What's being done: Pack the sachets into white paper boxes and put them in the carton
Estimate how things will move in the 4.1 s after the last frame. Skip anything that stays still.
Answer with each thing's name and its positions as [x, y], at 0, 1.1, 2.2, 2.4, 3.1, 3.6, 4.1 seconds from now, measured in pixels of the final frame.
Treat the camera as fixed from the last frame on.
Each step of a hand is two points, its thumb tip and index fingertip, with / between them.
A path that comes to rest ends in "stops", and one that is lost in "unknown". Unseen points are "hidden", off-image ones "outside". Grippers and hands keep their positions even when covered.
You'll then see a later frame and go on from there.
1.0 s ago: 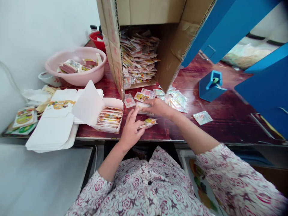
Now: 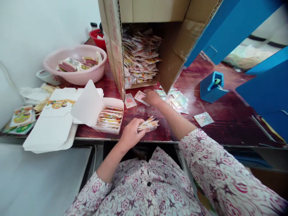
handful of sachets: hidden hidden [140, 109] [140, 111] [136, 104] [132, 105] hidden
left hand: [146, 129]/[145, 123] [145, 129]/[148, 121] [146, 134]/[147, 125] [146, 134]/[147, 126] [144, 132]/[144, 128] [144, 134]/[143, 118] [146, 134]/[145, 124]

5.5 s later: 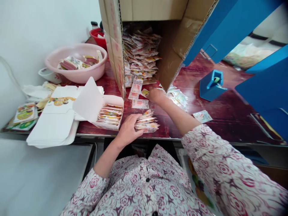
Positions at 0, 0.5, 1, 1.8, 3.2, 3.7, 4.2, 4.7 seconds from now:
white printed paper box: [109, 113] [109, 113] [109, 113] [109, 113] [110, 119] [113, 120] [118, 121] [121, 119]
stack of sachets: [146, 122] [146, 123] [146, 121] [146, 122] [106, 107] [109, 113] hidden hidden
yellow printed sachet: [146, 94] [139, 105] hidden hidden hidden hidden hidden hidden
white sachet with red label: [137, 86] [137, 86] [137, 86] [134, 93] stops
left hand: [145, 129]/[143, 116] [144, 129]/[144, 116] [145, 128]/[137, 107] [146, 130]/[140, 109] [97, 113]/[99, 106] [98, 112]/[101, 106] [105, 109]/[109, 105] unknown
right hand: [148, 95]/[149, 91] [142, 104]/[138, 101] [140, 111]/[140, 115] [141, 86]/[139, 85] [107, 117]/[106, 98] [107, 122]/[106, 104] [119, 115]/[120, 116] [118, 117]/[117, 112]

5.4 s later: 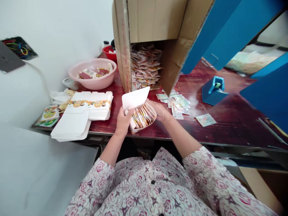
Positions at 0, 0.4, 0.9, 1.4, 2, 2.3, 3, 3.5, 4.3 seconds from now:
left hand: [133, 108]/[129, 104] [133, 109]/[130, 105] [134, 115]/[133, 109] [137, 132]/[139, 117] [142, 130]/[143, 119] [143, 125]/[145, 117] [137, 125]/[142, 117] [137, 124]/[143, 118] [138, 127]/[140, 127]
right hand: [144, 98]/[141, 102] [143, 104]/[143, 104] [147, 116]/[142, 111] [150, 125]/[142, 118] [150, 125]/[143, 118] [147, 124]/[142, 118] [155, 115]/[152, 115] [156, 116]/[152, 112] [158, 118]/[156, 119]

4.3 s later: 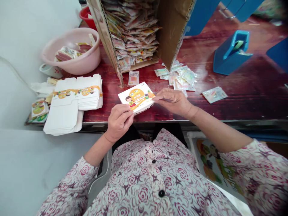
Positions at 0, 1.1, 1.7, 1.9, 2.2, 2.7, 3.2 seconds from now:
white printed paper box: [137, 99] [137, 93] [138, 93] [138, 92] [137, 92] stops
left hand: [132, 114]/[133, 114] [145, 102]/[147, 100] [144, 102]/[147, 100] [144, 101]/[147, 100] [144, 101]/[147, 100] [145, 101]/[147, 99] [140, 104]/[143, 93]
right hand: [155, 100]/[152, 102] [155, 92]/[151, 95] unknown

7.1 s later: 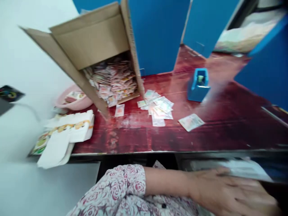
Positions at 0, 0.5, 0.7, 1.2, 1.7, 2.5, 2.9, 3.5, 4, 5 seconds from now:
white printed folding box blank: [65, 131] [65, 131] [65, 131] [70, 132] [61, 147] [105, 152] [113, 135] [113, 148] [101, 138] [120, 133]

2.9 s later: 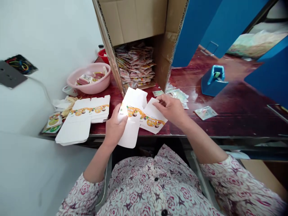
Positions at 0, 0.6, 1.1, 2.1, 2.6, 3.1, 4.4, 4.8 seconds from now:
white printed folding box blank: [139, 116] [151, 122] [139, 113] [149, 113] [152, 113] [153, 112] [151, 117] [151, 117]
left hand: [126, 116]/[119, 104] [138, 121]/[140, 118] [121, 110]/[136, 107] unknown
right hand: [154, 102]/[155, 103] [146, 94]/[143, 87] [151, 97]/[153, 101] [161, 117]/[160, 118] [162, 111]/[157, 99] [162, 100]/[157, 93] [153, 110]/[147, 104] [152, 108]/[148, 101]

